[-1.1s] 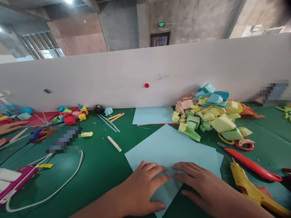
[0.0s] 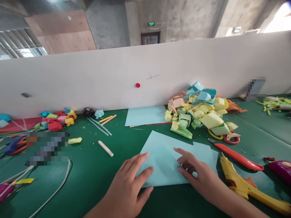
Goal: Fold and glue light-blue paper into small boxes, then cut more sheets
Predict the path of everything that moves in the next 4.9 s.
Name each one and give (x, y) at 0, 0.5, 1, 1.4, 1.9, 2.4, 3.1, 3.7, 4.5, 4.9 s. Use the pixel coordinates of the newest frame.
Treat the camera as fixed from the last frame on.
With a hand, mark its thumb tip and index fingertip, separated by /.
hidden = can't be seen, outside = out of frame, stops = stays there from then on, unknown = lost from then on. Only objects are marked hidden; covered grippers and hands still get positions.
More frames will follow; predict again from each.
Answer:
light-blue paper sheet: (165, 160) (161, 155) (159, 155) (157, 152) (155, 149) stops
left hand: (147, 182)/(154, 169) (140, 170)/(152, 165) (148, 196)/(156, 171) (153, 200)/(158, 170) (151, 185)/(155, 161) (151, 179)/(153, 158) stops
right hand: (180, 167)/(174, 151) (179, 180)/(169, 170) (174, 184)/(162, 169) (172, 180)/(162, 160) (172, 187)/(160, 164) (167, 181)/(157, 160) (167, 178)/(156, 159) (166, 178)/(156, 160) (167, 178)/(157, 161) (166, 178)/(157, 162)

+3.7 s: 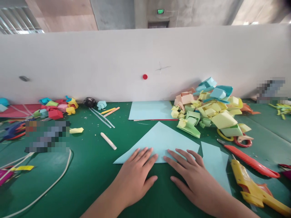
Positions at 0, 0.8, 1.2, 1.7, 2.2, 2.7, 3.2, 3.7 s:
right hand: (173, 175)/(163, 156) (173, 176)/(163, 158) (172, 175)/(163, 159) (172, 176)/(162, 158) (173, 175)/(161, 160) (175, 175)/(162, 161) (174, 174)/(162, 160) (161, 190)/(153, 163)

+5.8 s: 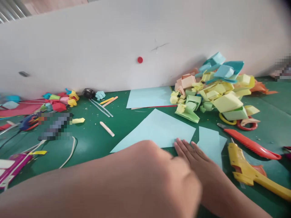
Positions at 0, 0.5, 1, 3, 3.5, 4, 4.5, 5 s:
light-blue paper sheet: (157, 130) (155, 133) (154, 133) (155, 140) (154, 139) (156, 141) (157, 145) (159, 147)
orange-red utility knife: (249, 143) (249, 143) (249, 143) hidden (273, 179) (279, 166) (177, 136) (166, 137)

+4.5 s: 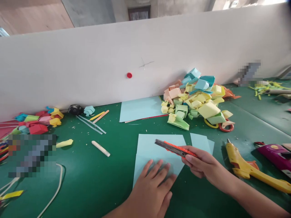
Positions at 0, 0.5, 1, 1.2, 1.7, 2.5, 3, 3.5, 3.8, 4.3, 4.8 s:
light-blue paper sheet: (157, 159) (161, 162) (161, 167) (162, 168) (163, 168) (162, 164) stops
orange-red utility knife: (176, 149) (166, 150) (166, 149) (168, 152) (182, 136) (184, 136) stops
left hand: (167, 194)/(178, 176) (163, 191)/(174, 180) (160, 202)/(165, 170) (162, 206)/(169, 176) (152, 214)/(167, 184) (142, 199)/(159, 179) (155, 201)/(163, 173) (157, 202)/(162, 172) (158, 203)/(163, 172) (158, 203)/(163, 172) (158, 204)/(167, 179)
right hand: (185, 153)/(176, 153) (169, 152)/(167, 151) (170, 152)/(168, 151) (172, 154)/(169, 152) (184, 141)/(182, 134) (175, 179)/(161, 156) (172, 194)/(157, 168) (172, 193)/(158, 167) (172, 193)/(157, 168) (172, 193)/(157, 167) (170, 179)/(157, 167)

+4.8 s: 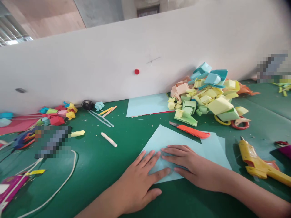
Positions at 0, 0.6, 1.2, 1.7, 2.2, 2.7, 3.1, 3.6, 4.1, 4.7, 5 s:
light-blue paper sheet: (166, 156) (166, 155) (164, 156) (162, 158) (165, 157) (166, 157) (165, 157) (164, 160) (163, 159) (160, 160) (160, 160)
orange-red utility knife: (191, 131) (191, 131) (191, 131) (191, 131) (191, 131) (191, 131) (191, 131) (191, 131) (187, 129) (158, 143) (163, 135)
left hand: (161, 191)/(171, 170) (159, 192)/(172, 169) (148, 215)/(156, 176) (131, 213)/(141, 185) (133, 211)/(142, 184) (131, 208)/(139, 182) (129, 195)/(139, 183) (162, 187)/(168, 164) (163, 199)/(169, 163) (164, 202)/(171, 168) (163, 200)/(174, 172)
right hand: (174, 169)/(161, 158) (174, 172)/(161, 158) (175, 172)/(162, 158) (175, 172)/(161, 159) outside/(145, 180) (204, 212)/(191, 176) (208, 208)/(191, 175) (206, 192)/(185, 168) (197, 136)/(183, 125) (166, 144)/(156, 142) (171, 138)/(164, 132)

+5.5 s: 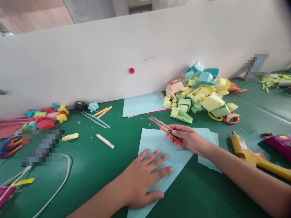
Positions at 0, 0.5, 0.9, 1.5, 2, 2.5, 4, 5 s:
orange-red utility knife: (167, 131) (171, 133) (174, 133) (174, 133) (174, 133) (174, 133) (174, 133) (171, 131)
right hand: (171, 131)/(164, 129) (177, 137)/(168, 131) (186, 185)/(173, 180) (198, 153)/(195, 160) (201, 153)/(196, 158) (199, 158)/(191, 160) (198, 155)/(194, 160) (179, 133)/(170, 127)

